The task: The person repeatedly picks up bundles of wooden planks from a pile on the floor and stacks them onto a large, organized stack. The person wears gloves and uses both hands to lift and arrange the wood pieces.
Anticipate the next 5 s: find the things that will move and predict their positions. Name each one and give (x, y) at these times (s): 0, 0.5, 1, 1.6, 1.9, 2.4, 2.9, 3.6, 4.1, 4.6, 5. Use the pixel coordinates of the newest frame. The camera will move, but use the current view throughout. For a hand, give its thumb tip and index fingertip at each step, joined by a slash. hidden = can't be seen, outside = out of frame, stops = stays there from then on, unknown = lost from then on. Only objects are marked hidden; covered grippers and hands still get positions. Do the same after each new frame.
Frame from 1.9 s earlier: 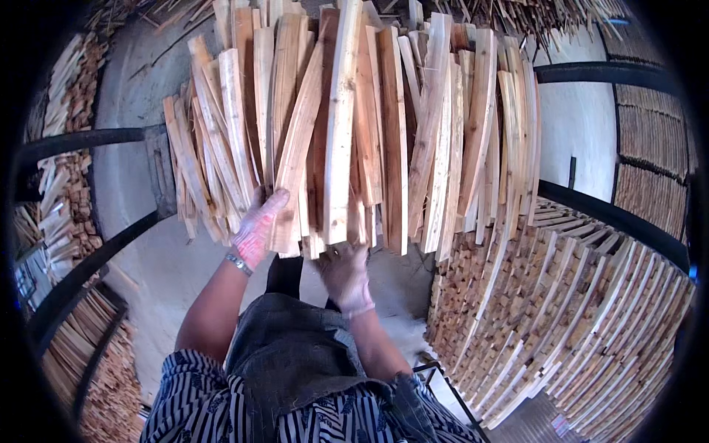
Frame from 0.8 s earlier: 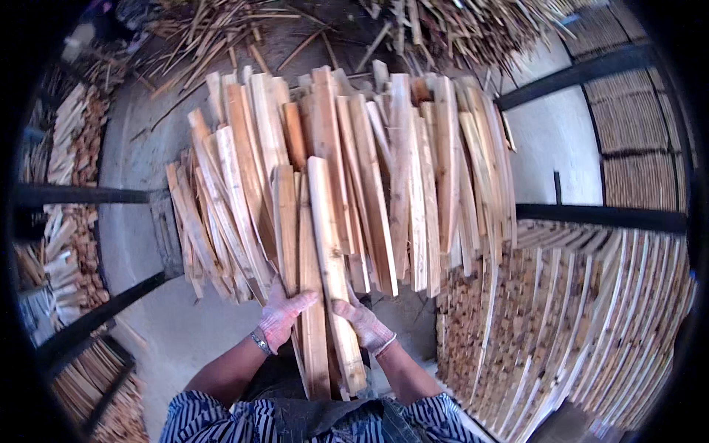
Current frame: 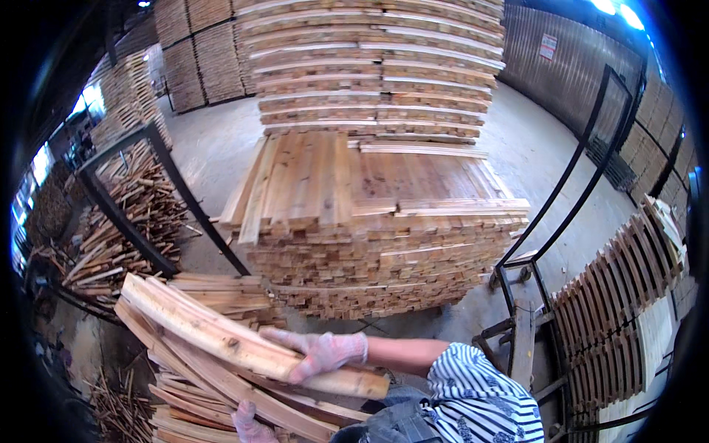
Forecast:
bundle of wooden planks: (238, 354) (336, 215) (439, 170) (428, 186) (415, 183) (409, 187) (402, 185) (414, 181) (424, 183) (378, 194) (424, 184)
left hand: (246, 407)/(248, 383) (332, 248)/(315, 225) (415, 148)/(415, 153) (385, 175)/(372, 181) (369, 168)/(354, 175) (359, 174)/(347, 155) (346, 174)/(336, 163) (333, 179)/(331, 165) (335, 179)/(334, 168) stops
right hand: (293, 384)/(266, 332) (359, 265)/(369, 207) (462, 168)/(472, 148) (465, 184)/(469, 170) (431, 156)/(440, 139) (406, 184)/(417, 158) (363, 177)/(379, 161) (404, 171)/(410, 144) (422, 181)/(433, 168) (354, 174)/(364, 166) (470, 184)/(480, 164)

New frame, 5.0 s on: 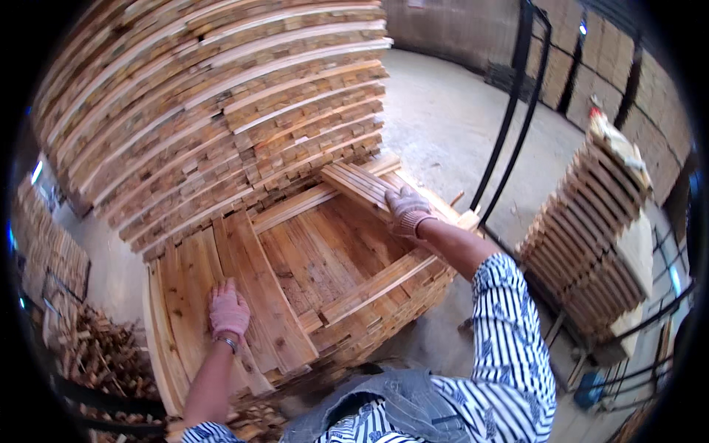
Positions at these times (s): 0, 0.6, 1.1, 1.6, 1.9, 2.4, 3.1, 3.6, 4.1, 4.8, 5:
bundle of wooden planks: (338, 249) (276, 283) (275, 289) (289, 277) (290, 279) (281, 295) (263, 299) stops
left hand: (236, 293)/(230, 279) (237, 293)/(230, 279) (235, 292)/(228, 277) (238, 293)/(229, 277) (240, 289)/(232, 275) (243, 290)/(236, 276) (288, 364)/(266, 353) (353, 442)/(339, 436) outside outside outside
right hand: (394, 223)/(397, 189) (263, 262)/(273, 252) (272, 267)/(267, 240) (292, 260)/(298, 239) (292, 260)/(304, 248) (311, 370)/(303, 343) (314, 333)/(306, 307) (336, 362)/(321, 349) outside outside outside

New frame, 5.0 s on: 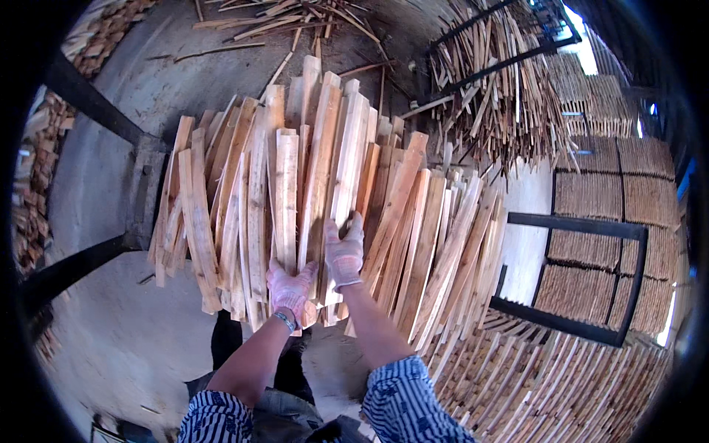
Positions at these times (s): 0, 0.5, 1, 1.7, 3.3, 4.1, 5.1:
bundle of wooden planks: (319, 194) (308, 203) (309, 214) (302, 294) (574, 404) (498, 428) (456, 439)
left hand: (311, 266)/(268, 257) (305, 265)/(280, 257) (287, 268)/(288, 267) (289, 355)/(295, 348) (554, 427)/(565, 415) (521, 442)/(516, 439) (484, 440)/(493, 422)
right hand: (329, 219)/(355, 212) (331, 211)/(344, 210) (323, 229)/(345, 221) (340, 371)/(324, 338) (546, 431)/(553, 432) outside/(516, 440) outside

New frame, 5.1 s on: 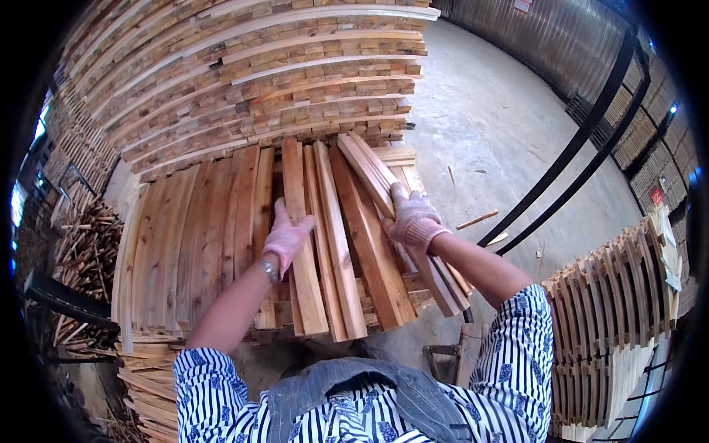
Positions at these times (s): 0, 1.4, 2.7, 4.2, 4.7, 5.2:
bundle of wooden planks: (360, 233) (333, 240) (355, 229) (370, 224) (347, 224) (321, 234)
left hand: (312, 219)/(281, 205) (267, 228)/(261, 209) (265, 228)/(262, 209) (361, 213)/(351, 206) (333, 228)/(336, 214) (285, 234)/(273, 208)
right hand: (388, 219)/(400, 190) (312, 226)/(337, 210) (380, 208)/(403, 179) (412, 191)/(407, 192) (397, 196)/(393, 192) (334, 202)/(349, 196)

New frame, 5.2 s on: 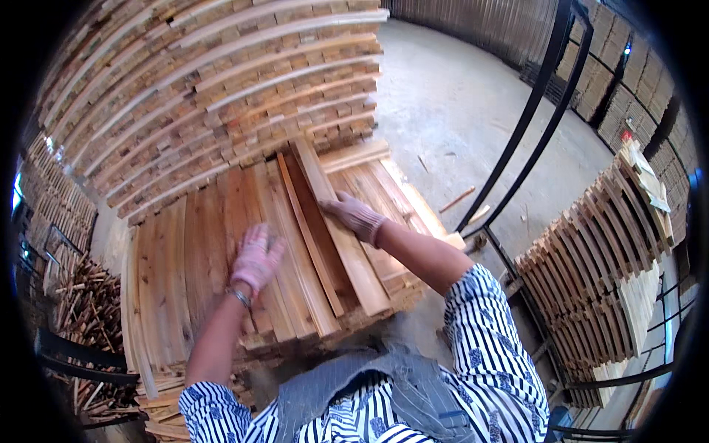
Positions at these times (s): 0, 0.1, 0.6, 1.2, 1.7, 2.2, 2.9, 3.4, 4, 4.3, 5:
bundle of wooden planks: (316, 238) (322, 230) (331, 234) (331, 232) (326, 228) (307, 241) (314, 235) (308, 250) (289, 244) (289, 244) hidden
left hand: (283, 244)/(265, 224) (307, 243)/(283, 218) (344, 236)/(336, 206) (343, 226)/(331, 205) (274, 232)/(262, 208) (259, 244)/(253, 227) (258, 244)/(251, 227) (270, 247)/(264, 229) (294, 335)/(275, 310) (307, 410)/(303, 400) outside
right hand: (322, 204)/(334, 197) (338, 194)/(342, 191) (359, 194)/(360, 193) (358, 194)/(357, 191) (354, 198)/(352, 198) (311, 219)/(327, 187) (327, 210)/(342, 182) (347, 287)/(366, 262) (284, 318)/(286, 296) (290, 304)/(291, 285) outside

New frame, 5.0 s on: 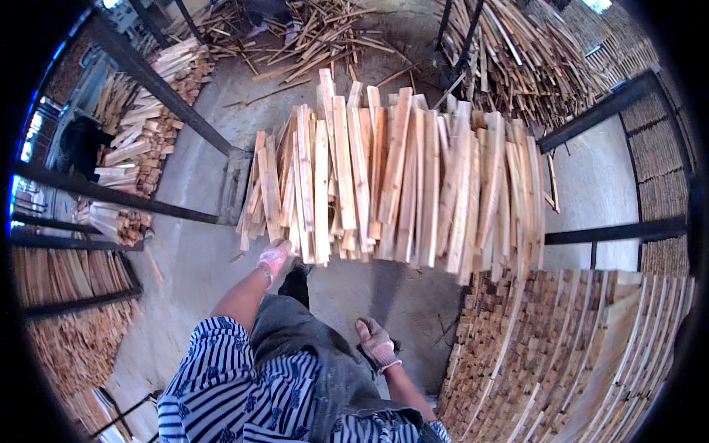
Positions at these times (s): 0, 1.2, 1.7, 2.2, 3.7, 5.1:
bundle of wooden planks: (290, 188) (291, 181) (288, 175) (283, 173) (274, 202) (583, 407)
left hand: (288, 243)/(287, 241) (276, 187)/(274, 184) (268, 172)/(274, 183) (255, 175)/(261, 184) (260, 224)/(261, 224) outside/(536, 384)
right hand: (357, 324)/(361, 321) (296, 232)/(312, 223) (293, 266)/(300, 258) (291, 220)/(307, 231) (273, 218)/(294, 221) outside/(518, 441)

